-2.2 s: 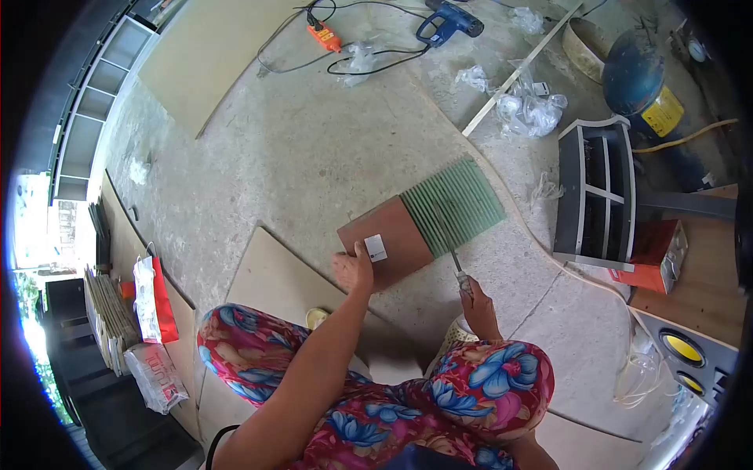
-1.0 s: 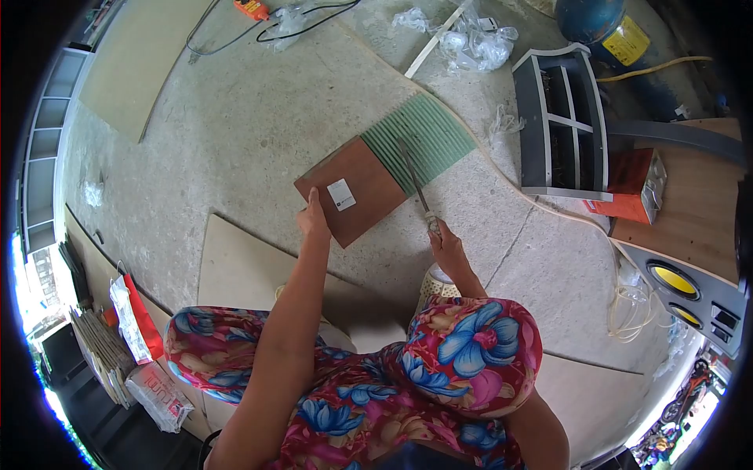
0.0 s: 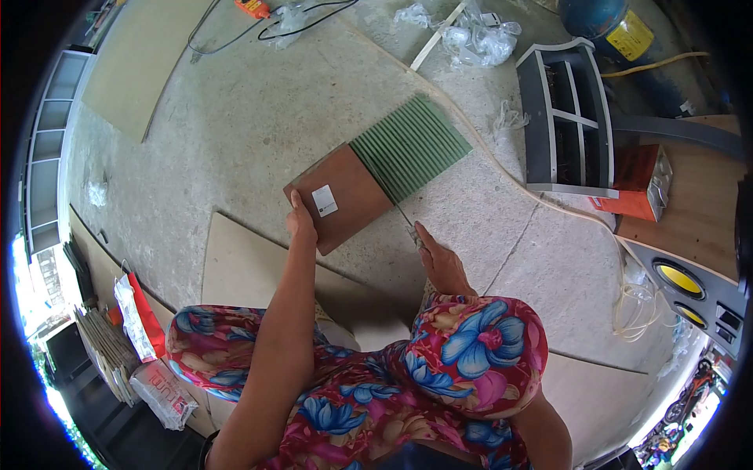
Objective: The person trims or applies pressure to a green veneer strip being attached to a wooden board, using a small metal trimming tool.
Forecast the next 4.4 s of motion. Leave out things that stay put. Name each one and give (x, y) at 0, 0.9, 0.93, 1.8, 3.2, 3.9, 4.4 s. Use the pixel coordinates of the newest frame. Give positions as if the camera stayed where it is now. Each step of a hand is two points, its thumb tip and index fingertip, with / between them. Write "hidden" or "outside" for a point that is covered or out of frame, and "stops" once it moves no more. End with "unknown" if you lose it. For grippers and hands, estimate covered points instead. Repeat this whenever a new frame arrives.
long metal blade tool with wrapped handle: (400, 210) (398, 194) (396, 192) (421, 218) (423, 216) (422, 215) (429, 230)
right hand: (424, 252)/(422, 224) (423, 231)/(419, 206) (420, 228)/(416, 204) (443, 265)/(444, 240) (447, 254)/(443, 231) (443, 247)/(437, 225) (453, 274)/(451, 252)

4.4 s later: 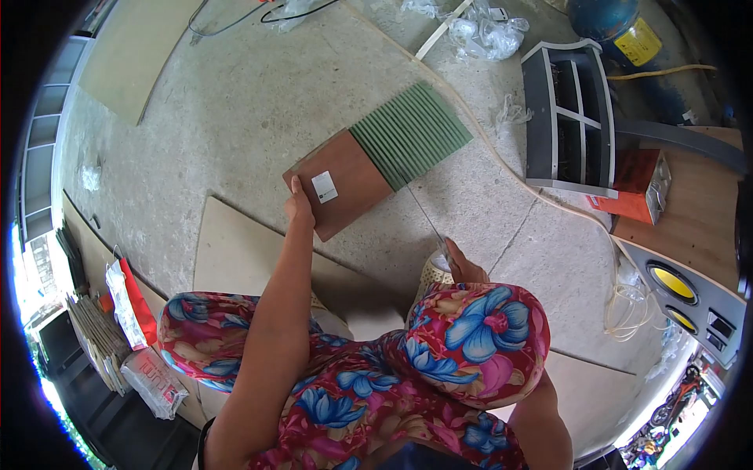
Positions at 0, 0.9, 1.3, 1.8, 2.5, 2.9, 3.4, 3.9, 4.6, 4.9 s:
long metal blade tool with wrapped handle: (428, 220) (402, 167) (441, 219) (420, 186) (446, 213) (425, 193) (438, 218) (438, 204) (446, 219) (437, 196)
right hand: (451, 265)/(449, 242) (425, 204)/(422, 180) (460, 263)/(459, 239) (443, 224)/(441, 200) (470, 267)/(470, 239) (449, 232)/(447, 207) (458, 258)/(458, 235) (462, 246)/(461, 221) (465, 258)/(465, 232) (461, 237)/(459, 212)

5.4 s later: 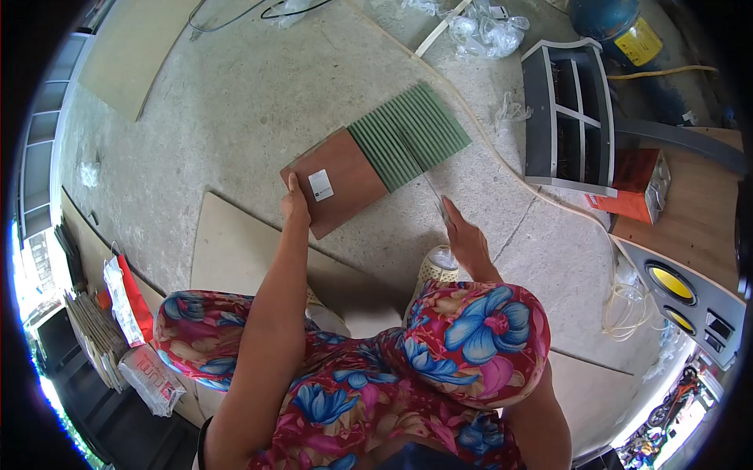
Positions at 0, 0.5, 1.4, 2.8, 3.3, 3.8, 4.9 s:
long metal blade tool with wrapped handle: (429, 184) (441, 192) (449, 196) (445, 188) (416, 141) (451, 186) (457, 188)
right hand: (450, 225)/(448, 199) (464, 235)/(461, 210) (469, 239)/(468, 212) (464, 232)/(463, 204) (437, 179)/(434, 154) (470, 231)/(470, 203) (474, 231)/(476, 204)

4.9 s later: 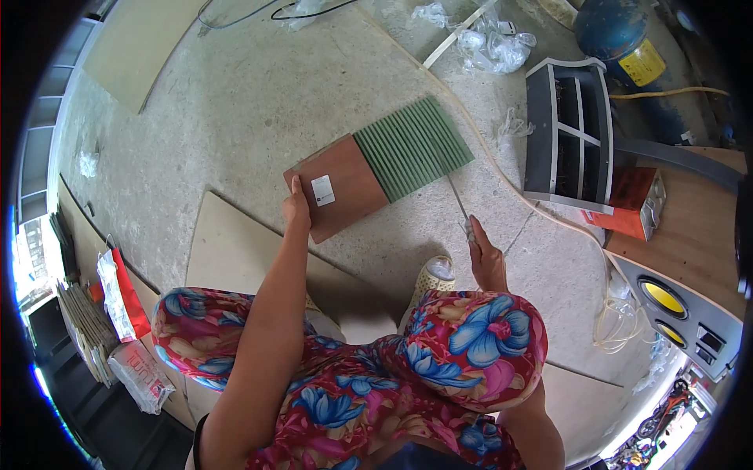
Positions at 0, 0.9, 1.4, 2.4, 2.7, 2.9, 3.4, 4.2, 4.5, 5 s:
long metal blade tool with wrapped handle: (459, 201) (452, 195) (456, 189) (446, 159) (450, 169) (463, 213) (470, 194) (461, 192) (461, 189) (453, 169)
right hand: (473, 243)/(476, 217) (468, 236)/(469, 210) (473, 229)/(473, 204) (461, 202)/(461, 177) (462, 210)/(463, 185) (477, 252)/(478, 228) (481, 237)/(484, 213) (480, 234)/(482, 213) (480, 229)/(482, 209) (469, 206)/(469, 186)

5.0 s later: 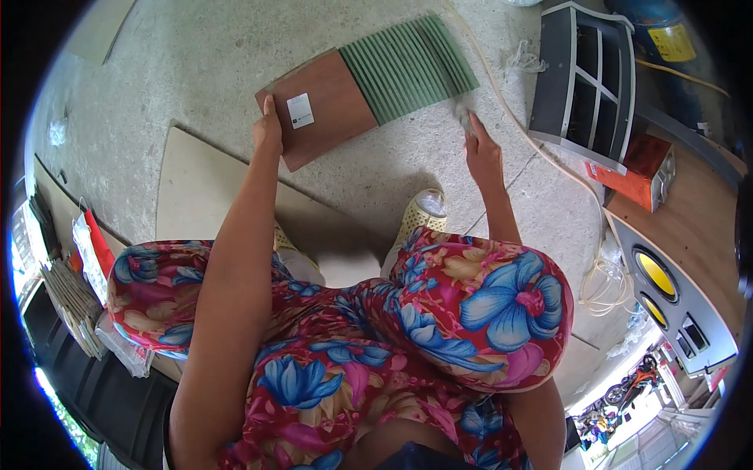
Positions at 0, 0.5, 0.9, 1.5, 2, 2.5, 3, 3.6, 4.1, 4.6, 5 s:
brown wooden board with green ribbed half: (360, 86) (359, 87) (359, 86) (358, 85) (359, 86) (358, 86) (358, 85) (359, 86) (363, 81) (355, 65) (360, 28)
long metal blade tool with wrapped handle: (454, 94) (472, 120) (468, 111) (461, 105) (470, 107) (458, 77) (479, 116) (475, 106) (473, 116) (477, 157) (493, 142)
right hand: (470, 136)/(472, 114) (489, 172)/(491, 148) (486, 159)/(489, 136) (478, 150)/(480, 129) (488, 152)/(491, 128) (474, 119)/(477, 98) (494, 163)/(498, 138) (487, 144)/(491, 123) (484, 161)/(488, 141) (485, 200)/(490, 178) (493, 196)/(504, 174)

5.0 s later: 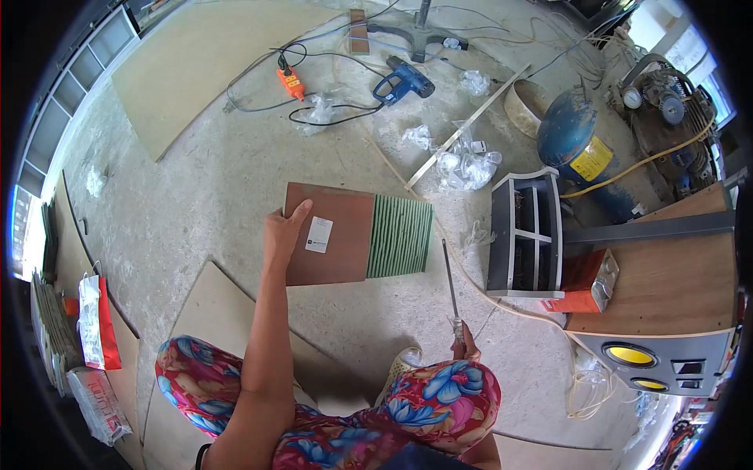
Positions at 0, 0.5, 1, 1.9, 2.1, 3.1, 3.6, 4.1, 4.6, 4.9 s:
brown wooden board with green ribbed half: (366, 236) (361, 154) (293, 137) (372, 112) (397, 114) (421, 133) (473, 118) (408, 65) (339, 104) (326, 117)
long metal blade tool with wrapped handle: (454, 305) (545, 238) (557, 184) (449, 186) (447, 216) hidden hidden (533, 147) (416, 77) (377, 98)
left hand: (310, 204)/(299, 218) (219, 149)/(236, 156) (154, 187)/(188, 185) (227, 164)/(272, 162) (265, 166)/(309, 166) (390, 35)/(366, 48) (358, 93)/(358, 105) (339, 132)/(341, 118) (267, 165)/(278, 159) (254, 167)/(268, 166)
right hand: (458, 344)/(464, 327) (521, 292)/(519, 274) (552, 268)/(531, 232) (464, 172)/(446, 176) (463, 175)/(447, 163) (422, 191)/(463, 151) (491, 169)/(487, 157) (507, 170)/(519, 164) (454, 174)/(451, 125) (435, 178)/(423, 127)

